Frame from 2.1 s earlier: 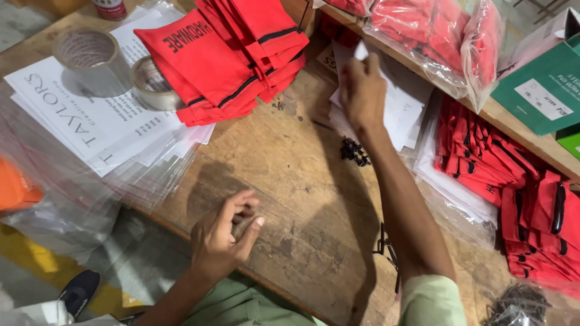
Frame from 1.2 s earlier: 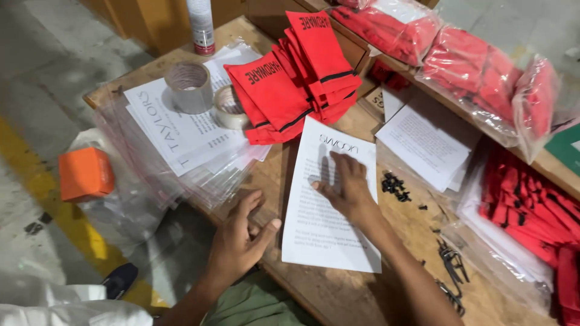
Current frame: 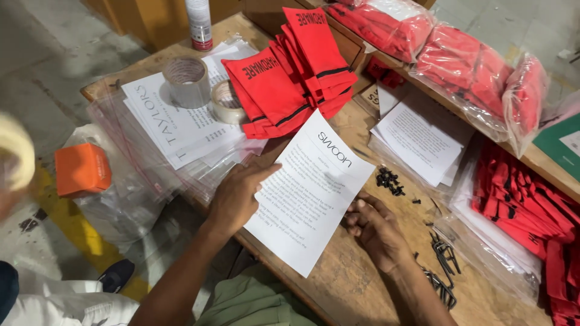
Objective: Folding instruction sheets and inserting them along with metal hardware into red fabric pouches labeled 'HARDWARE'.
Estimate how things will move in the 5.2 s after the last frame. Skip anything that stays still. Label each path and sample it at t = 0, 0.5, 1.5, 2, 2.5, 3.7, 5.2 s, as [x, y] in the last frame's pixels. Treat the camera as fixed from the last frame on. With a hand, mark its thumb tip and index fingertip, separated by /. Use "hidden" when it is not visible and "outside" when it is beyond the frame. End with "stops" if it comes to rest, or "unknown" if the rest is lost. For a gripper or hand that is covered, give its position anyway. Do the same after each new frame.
white printed instruction sheet: [306, 192] [316, 199] [297, 199] [298, 201] [296, 202] [293, 200] [297, 206]
left hand: [252, 194]/[279, 164] [265, 184]/[283, 159] [270, 215]/[265, 195] [270, 215]/[265, 196] [270, 216]/[265, 197] [286, 221]/[299, 213] [281, 226]/[289, 224]
right hand: [361, 207]/[358, 196] [355, 209]/[351, 208] [324, 236]/[300, 211] [322, 237]/[297, 215] [320, 239]/[296, 216] [308, 219]/[310, 204] [303, 170]/[309, 143]

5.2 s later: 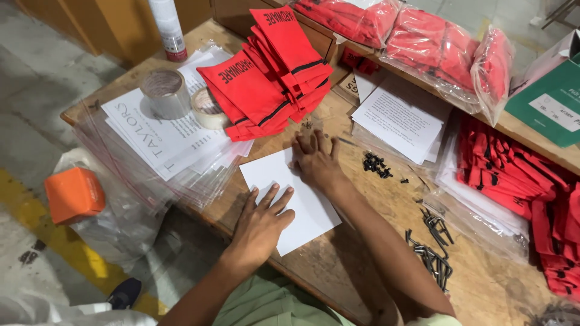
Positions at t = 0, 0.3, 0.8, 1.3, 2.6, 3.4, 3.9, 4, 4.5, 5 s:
white printed instruction sheet: [290, 201] [295, 200] [305, 198] [336, 179] [292, 194] [292, 195] [295, 192] [296, 192] [298, 193] [298, 197]
left hand: [276, 222]/[284, 219] [277, 227]/[278, 228] [286, 226]/[284, 231] [312, 253]/[325, 234] [294, 231]/[288, 225] [289, 235]/[298, 229] [301, 234]/[308, 224] [300, 234]/[307, 226] [297, 204]/[298, 193] [294, 195]/[290, 187]
right hand: [292, 165]/[296, 138] [298, 167]/[307, 156] [304, 172]/[307, 157] [338, 182]/[340, 164] [317, 227]/[295, 202] [316, 230]/[300, 205] [351, 215]/[333, 201] [347, 221]/[332, 207] [341, 211]/[339, 211] [332, 222]/[331, 209]

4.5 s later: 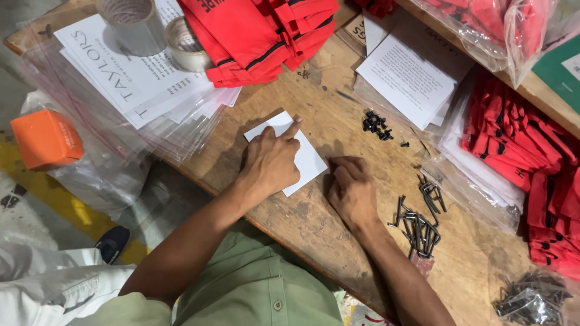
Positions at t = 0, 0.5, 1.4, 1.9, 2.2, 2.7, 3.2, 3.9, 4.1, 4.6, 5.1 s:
white printed instruction sheet: [286, 154] [286, 158] [273, 152] [267, 168] [265, 167] [269, 175] [290, 139] [296, 139] [260, 101] [282, 150] [339, 220]
red HARDWARE zip pouch: hidden hidden outside outside outside outside outside outside [512, 106] [285, 179] [286, 144]
left hand: [286, 166]/[287, 154] [283, 156]/[278, 147] [269, 140]/[270, 131] [275, 137]/[280, 127] [265, 139]/[280, 128] [268, 135]/[270, 132] [266, 119]/[262, 117] [269, 123]/[266, 116] [223, 107]/[224, 109] [232, 139]/[235, 133] [286, 173]/[287, 165]
right hand: [334, 175]/[331, 174] [323, 186]/[323, 173] [279, 145]/[290, 128] [273, 164]/[284, 140] [280, 162]/[274, 143] [284, 152]/[281, 139] [539, 184]/outside outside [508, 138]/[517, 156] [329, 192]/[330, 144] [356, 223]/[397, 186]

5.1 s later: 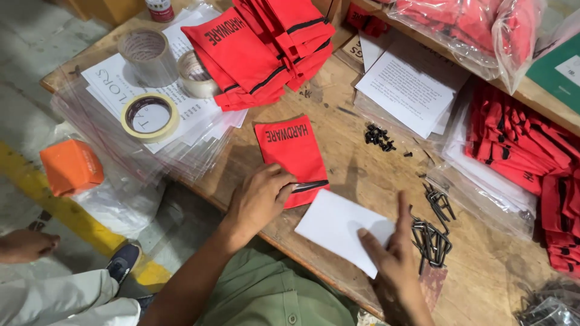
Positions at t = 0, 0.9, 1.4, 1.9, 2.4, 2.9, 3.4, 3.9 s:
white printed instruction sheet: [346, 231] [343, 218] [346, 217] [332, 217] [340, 215] [330, 219] [335, 211] [324, 204]
red HARDWARE zip pouch: [292, 160] [291, 176] [286, 180] [272, 183] [294, 184] [302, 189] [301, 190] [296, 184]
left hand: [293, 187]/[294, 180] [301, 209]/[308, 201] [302, 215]/[305, 209] [311, 195]/[307, 193] [323, 215]/[322, 208] [330, 203]/[332, 195] [331, 207]/[332, 197] [319, 197]/[323, 187]
right hand: [363, 233]/[402, 196] [353, 221]/[345, 214] [357, 222]/[350, 212] [346, 233]/[362, 209] [344, 228]/[357, 208] [331, 228]/[322, 224] [322, 221]/[327, 218] [317, 216]/[322, 203]

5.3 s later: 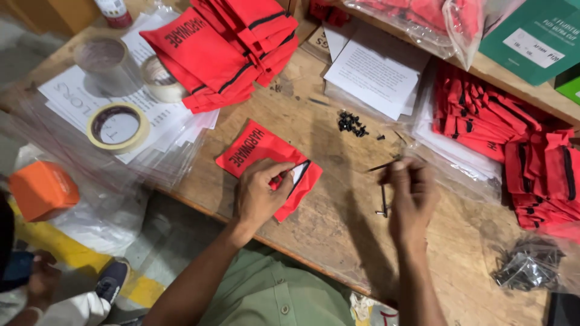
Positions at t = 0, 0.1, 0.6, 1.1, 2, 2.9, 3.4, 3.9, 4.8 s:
red HARDWARE zip pouch: [268, 168] [271, 172] [278, 174] [270, 185] stops
black Allen key: [384, 165] [343, 174] hidden hidden hidden hidden hidden hidden hidden
left hand: [289, 174]/[290, 166] [292, 177]/[291, 167] [296, 171]/[297, 161] [327, 170]/[330, 164] [318, 147]/[327, 146] [301, 134]/[324, 145] [297, 131]/[324, 144] stops
right hand: [398, 165]/[393, 167] [361, 173]/[355, 174] [314, 188]/[315, 176] [372, 141]/[366, 126] [364, 134]/[366, 135] [352, 136]/[354, 131] [366, 127]/[364, 120] [347, 127]/[346, 126] [362, 133]/[360, 125]

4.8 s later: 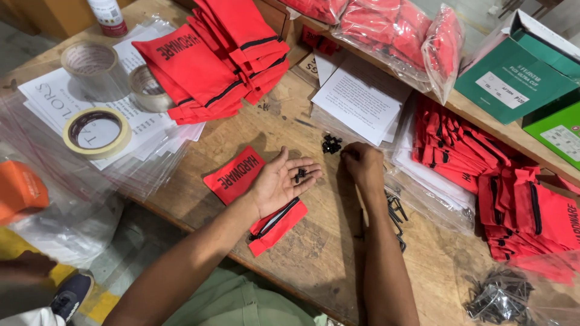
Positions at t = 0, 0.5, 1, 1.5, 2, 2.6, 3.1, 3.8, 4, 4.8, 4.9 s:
right hand: [348, 154]/[346, 147] [318, 167]/[314, 159] [315, 161]/[308, 155] [329, 150]/[320, 138] [358, 163]/[355, 148] [334, 166]/[329, 152] [319, 174]/[309, 158] [331, 154]/[319, 141] [335, 151]/[325, 141] [350, 173]/[319, 156] [349, 172]/[319, 155]

